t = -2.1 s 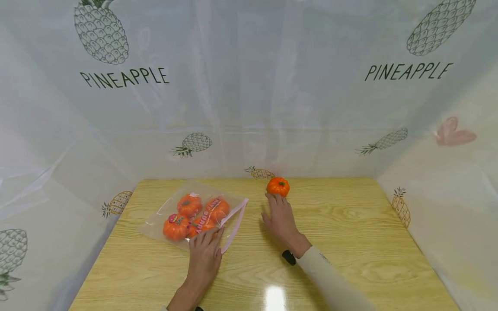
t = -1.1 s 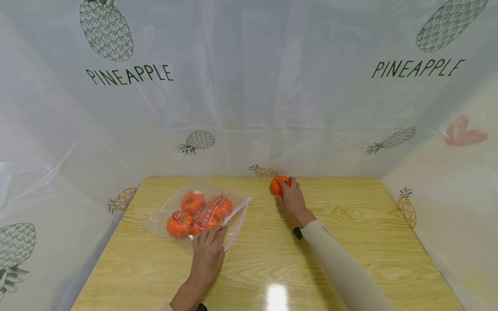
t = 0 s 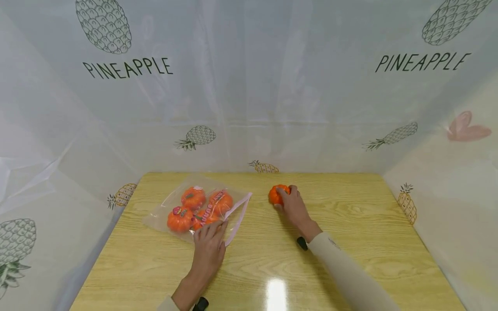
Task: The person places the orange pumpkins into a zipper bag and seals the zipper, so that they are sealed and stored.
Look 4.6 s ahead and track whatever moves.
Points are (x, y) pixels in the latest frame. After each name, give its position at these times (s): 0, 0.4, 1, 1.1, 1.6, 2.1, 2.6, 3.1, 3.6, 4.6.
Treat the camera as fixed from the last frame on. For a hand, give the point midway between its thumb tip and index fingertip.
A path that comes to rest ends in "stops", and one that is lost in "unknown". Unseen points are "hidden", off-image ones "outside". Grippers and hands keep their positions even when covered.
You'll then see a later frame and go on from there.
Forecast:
small orange pumpkin: (279, 195) (279, 202) (256, 223) (252, 223) (238, 224) (238, 222) (235, 218) (231, 211) (230, 208) (229, 207)
right hand: (278, 199) (277, 208) (255, 229) (251, 229) (237, 228) (241, 227) (238, 222) (237, 218) (238, 215) (242, 217)

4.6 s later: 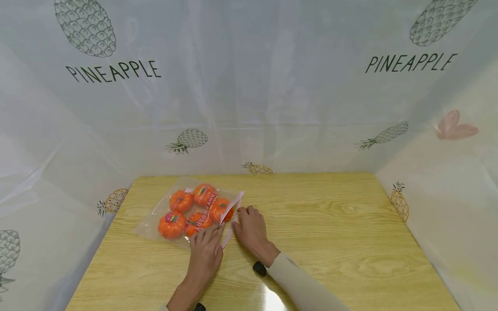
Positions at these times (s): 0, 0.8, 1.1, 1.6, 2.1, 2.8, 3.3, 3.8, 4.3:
left hand: (221, 239) (214, 248) (213, 254) stops
right hand: (236, 220) (241, 229) (234, 238) (217, 255) (211, 254) (212, 252) (212, 251) stops

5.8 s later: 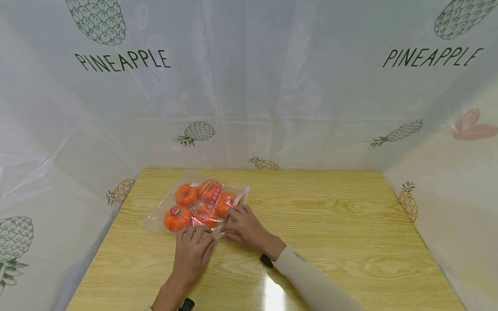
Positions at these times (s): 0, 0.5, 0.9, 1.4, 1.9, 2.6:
right hand: (221, 238) (226, 227) (231, 220) (234, 213) (238, 206) (247, 193)

